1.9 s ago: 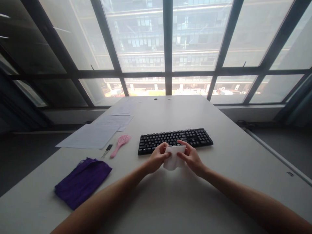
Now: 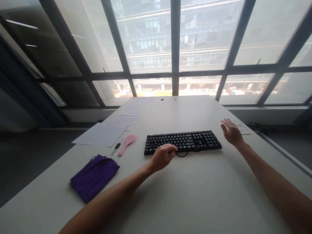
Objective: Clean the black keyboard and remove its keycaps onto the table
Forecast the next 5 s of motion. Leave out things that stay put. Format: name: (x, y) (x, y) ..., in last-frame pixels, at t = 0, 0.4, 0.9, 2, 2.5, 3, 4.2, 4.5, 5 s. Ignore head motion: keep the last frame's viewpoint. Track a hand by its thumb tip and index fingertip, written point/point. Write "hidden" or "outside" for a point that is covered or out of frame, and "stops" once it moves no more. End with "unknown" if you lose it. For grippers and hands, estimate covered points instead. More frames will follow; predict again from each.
pink hairbrush: (128, 143) (127, 142) (129, 138) (145, 145) stops
left hand: (173, 151)/(177, 151) (129, 144)/(128, 145) (124, 143)/(125, 146) (142, 148)/(143, 146) stops
right hand: (221, 125)/(218, 122) (167, 142)/(162, 139) (148, 155)/(142, 151) (151, 148)/(148, 143) stops

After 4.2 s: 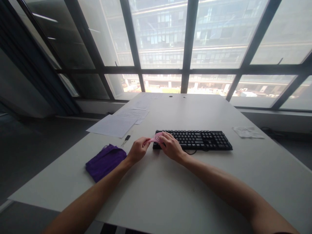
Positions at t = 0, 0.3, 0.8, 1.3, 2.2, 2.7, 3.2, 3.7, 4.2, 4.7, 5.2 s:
left hand: (151, 141)/(152, 141) (153, 143)/(152, 142) (152, 142)/(152, 141) (152, 143)/(152, 142) (149, 143)/(150, 141) (150, 143)/(150, 142) (150, 142)/(150, 141) (151, 142)/(151, 140) (151, 141)/(150, 137) (148, 139)/(148, 135) (148, 141)/(149, 138)
right hand: (160, 142)/(157, 138) (160, 142)/(157, 139) (160, 142)/(157, 139) (159, 143)/(157, 140) (161, 140)/(159, 137) (161, 140)/(159, 136) (161, 140)/(160, 136) (160, 138)/(160, 135) (163, 136)/(161, 133) (161, 136)/(161, 131) (158, 140)/(159, 132)

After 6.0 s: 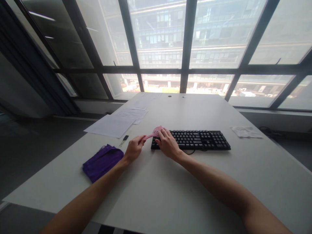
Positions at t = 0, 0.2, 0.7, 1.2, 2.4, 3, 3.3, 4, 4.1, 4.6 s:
pink hairbrush: (154, 135) (154, 136) (154, 136) (153, 138) (152, 140) (151, 141) (152, 140) (154, 139) stops
left hand: (146, 139)/(147, 137) (146, 140)/(148, 138) (148, 141)/(148, 136) (147, 141)/(148, 140) (145, 141)/(148, 142) (146, 144)/(146, 148) (146, 143)/(148, 144) (149, 142)/(151, 140) (149, 142)/(150, 140) (152, 145)/(152, 142)
right hand: (156, 140)/(157, 131) (157, 140)/(158, 132) (160, 139)/(158, 133) (159, 140)/(156, 135) (158, 142)/(154, 140) (157, 143)/(154, 142) (159, 142)/(155, 139) (159, 141)/(157, 138) (160, 141)/(158, 138) (163, 140)/(158, 135)

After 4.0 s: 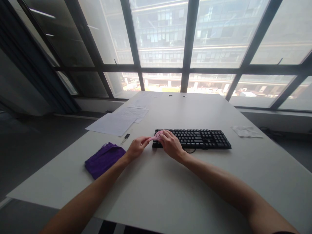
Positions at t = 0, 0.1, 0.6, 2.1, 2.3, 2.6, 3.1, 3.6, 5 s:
right hand: (160, 139)/(159, 137) (161, 139)/(159, 137) (164, 139)/(159, 133) (160, 139)/(160, 131) (160, 139)/(161, 130) (160, 139)/(160, 130) stops

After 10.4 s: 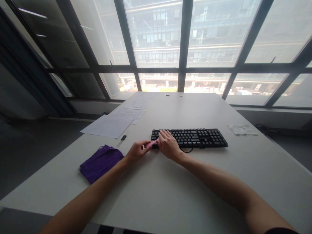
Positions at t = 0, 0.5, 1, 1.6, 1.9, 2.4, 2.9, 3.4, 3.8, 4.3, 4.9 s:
right hand: (157, 140)/(158, 134) (158, 140)/(157, 134) (157, 140)/(158, 135) (157, 140)/(157, 136) (158, 140)/(157, 136) (158, 140)/(156, 136) (157, 140)/(156, 136) (157, 140)/(156, 136) (156, 141)/(155, 136) (156, 141)/(154, 136) (155, 142)/(154, 140)

